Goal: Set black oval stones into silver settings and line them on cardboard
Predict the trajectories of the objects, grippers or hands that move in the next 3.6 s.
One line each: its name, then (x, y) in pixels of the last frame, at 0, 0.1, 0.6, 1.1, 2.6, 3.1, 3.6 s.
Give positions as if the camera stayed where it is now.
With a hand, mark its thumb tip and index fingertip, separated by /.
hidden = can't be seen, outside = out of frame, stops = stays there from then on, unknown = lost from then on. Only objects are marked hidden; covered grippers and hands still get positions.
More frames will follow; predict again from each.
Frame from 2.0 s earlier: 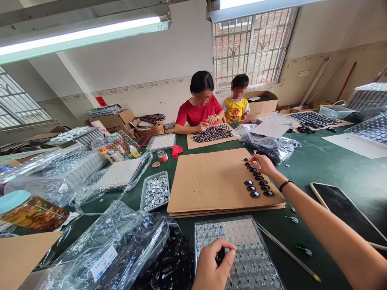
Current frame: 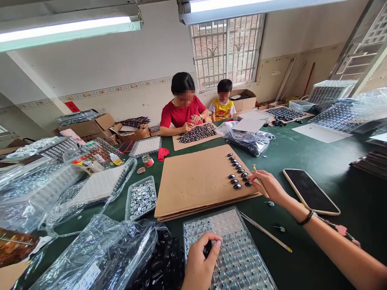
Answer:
wooden wax-tipped picker stick: (260, 182) (261, 183) (252, 167) (242, 157) hidden hidden (249, 164)
right hand: (253, 183)/(253, 185) (253, 182)/(252, 184) (248, 172)/(246, 173) (241, 164)/(239, 164) (229, 151)/(229, 151) (229, 152)/(228, 153) (244, 167)/(241, 168)

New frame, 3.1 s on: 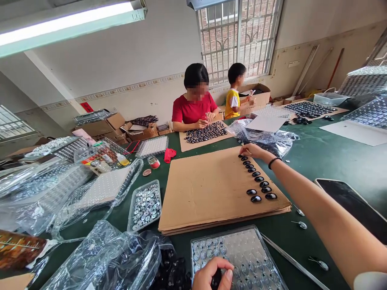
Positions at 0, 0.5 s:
right hand: (242, 154)/(241, 155) (263, 174)/(260, 175)

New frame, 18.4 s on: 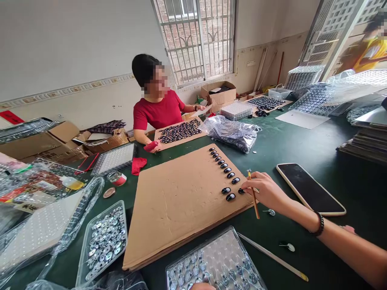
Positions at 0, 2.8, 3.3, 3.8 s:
wooden wax-tipped picker stick: (253, 196) (240, 201) (238, 199) (258, 212)
right hand: (246, 188)/(242, 190) (233, 193)/(230, 197) (233, 192)/(227, 194) (250, 220)/(229, 225)

